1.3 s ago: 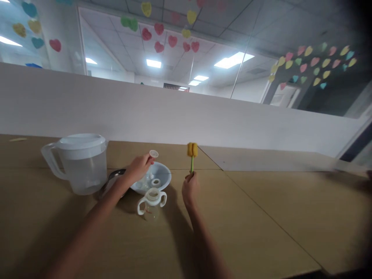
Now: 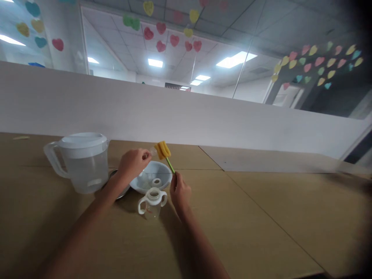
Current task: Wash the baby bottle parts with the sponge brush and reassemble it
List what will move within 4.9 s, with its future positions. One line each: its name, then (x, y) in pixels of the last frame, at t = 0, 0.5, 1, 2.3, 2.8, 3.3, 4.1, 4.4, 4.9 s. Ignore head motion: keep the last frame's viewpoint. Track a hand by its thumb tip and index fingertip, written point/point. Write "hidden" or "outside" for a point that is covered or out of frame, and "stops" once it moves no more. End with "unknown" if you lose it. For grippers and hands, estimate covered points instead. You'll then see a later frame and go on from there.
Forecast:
yellow sponge brush with green handle: (167, 159) (166, 161) (163, 162) (165, 162) (165, 162) (166, 163) (164, 164) (165, 163) (158, 171)
weighted straw with clear disc: (152, 152) (153, 148) (152, 152) (123, 166) hidden hidden hidden hidden hidden
clear bottle cap: hidden hidden hidden (143, 178) (143, 178) (143, 171) (144, 158) (145, 157) (146, 155)
left hand: (149, 155)/(149, 157) (151, 151)/(151, 152) (152, 155)/(153, 156) (118, 165)/(120, 169) unknown
right hand: (174, 177)/(172, 175) (172, 177)/(170, 176) (171, 179)/(168, 176) (173, 177)/(171, 177) (173, 178)/(170, 177) (174, 177)/(171, 178) (172, 178)/(171, 181) (173, 178)/(170, 180) (169, 183)/(168, 186)

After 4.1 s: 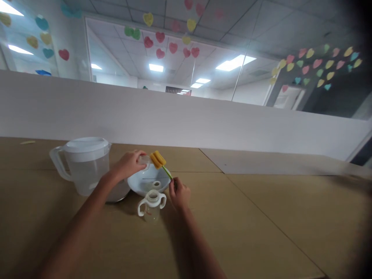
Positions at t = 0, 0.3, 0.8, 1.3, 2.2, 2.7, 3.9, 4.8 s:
yellow sponge brush with green handle: (163, 167) (164, 166) (157, 173) (163, 172) (163, 168) (163, 168) (168, 163) (162, 168)
clear silicone nipple: (148, 186) (148, 186) hidden hidden hidden hidden (145, 154) hidden
left hand: (144, 165)/(146, 155) (144, 165)/(154, 152) (148, 153)/(150, 148) (156, 166)/(158, 162) unknown

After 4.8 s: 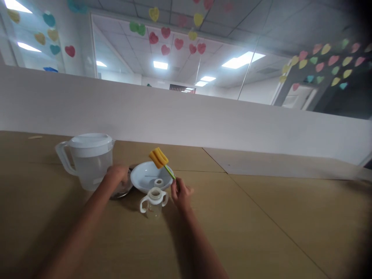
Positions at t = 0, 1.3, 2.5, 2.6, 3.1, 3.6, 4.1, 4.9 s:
clear baby bottle with white handles: (155, 201) (155, 201) (155, 201) (155, 201) (155, 201) (155, 201) (154, 203) (138, 180)
white screw collar ring: (159, 182) (159, 155) (122, 183) (122, 184) (123, 187) stops

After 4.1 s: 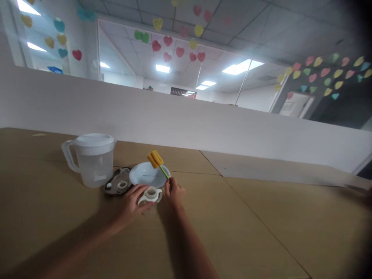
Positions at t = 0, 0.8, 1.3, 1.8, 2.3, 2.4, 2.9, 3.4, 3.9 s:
yellow sponge brush with green handle: (161, 167) (160, 168) (139, 183) (134, 183) (142, 179) (146, 179) (185, 173) (172, 177) (171, 176)
clear baby bottle with white handles: (151, 199) (137, 177) (117, 168) (128, 173) (125, 172) (128, 172) (135, 160) (145, 192) (148, 203)
left hand: (152, 199)/(151, 187) (142, 188)/(138, 172) (121, 174)/(124, 162) (133, 179)/(137, 167) (131, 176)/(133, 164) (133, 175)/(135, 163) (139, 165)/(145, 164) (146, 190)/(145, 178) (149, 203)/(147, 186)
right hand: (168, 180)/(166, 181) (167, 180)/(164, 181) (157, 186)/(155, 186) (146, 188)/(143, 183) (158, 180)/(159, 181) (163, 179)/(164, 181) (190, 180)/(186, 182) (177, 185)/(175, 187) (177, 185)/(175, 187)

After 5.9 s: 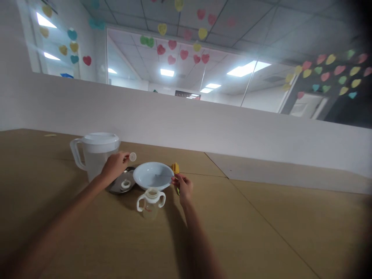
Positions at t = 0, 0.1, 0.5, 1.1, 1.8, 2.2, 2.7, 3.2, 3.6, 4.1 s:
weighted straw with clear disc: (133, 157) (136, 158) (142, 173) (141, 178) (140, 179) (141, 181) (142, 183) stops
thin wire straw brush: (169, 176) (173, 178) hidden hidden (140, 189) (137, 189) hidden hidden hidden hidden
left hand: (128, 158)/(131, 158) (132, 160)/(136, 157) (144, 173)/(146, 172) (142, 179)/(145, 178) (141, 179)/(144, 178) (142, 180)/(147, 179) (142, 183)/(149, 180) (141, 183)/(148, 181) (142, 184)/(149, 178) (140, 185)/(148, 182)
right hand: (177, 172)/(177, 176) (180, 173)/(180, 175) (190, 172)/(189, 173) (169, 175)/(161, 175) (124, 215)/(132, 210) (128, 206)/(133, 206) (134, 209)/(137, 206) (135, 201)/(136, 205) (130, 206)/(136, 204) (131, 204)/(134, 200)

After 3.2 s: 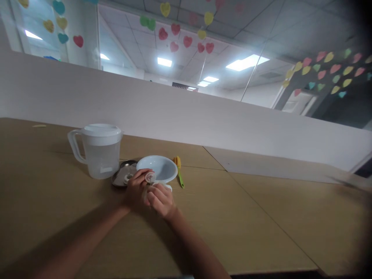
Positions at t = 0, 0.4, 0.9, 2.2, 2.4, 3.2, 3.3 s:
right hand: (145, 196)/(146, 199) (141, 201)/(145, 198) (140, 198)/(142, 194) (144, 195)/(141, 188) (145, 195)/(141, 191) (146, 204)/(146, 197) (147, 208)/(146, 200)

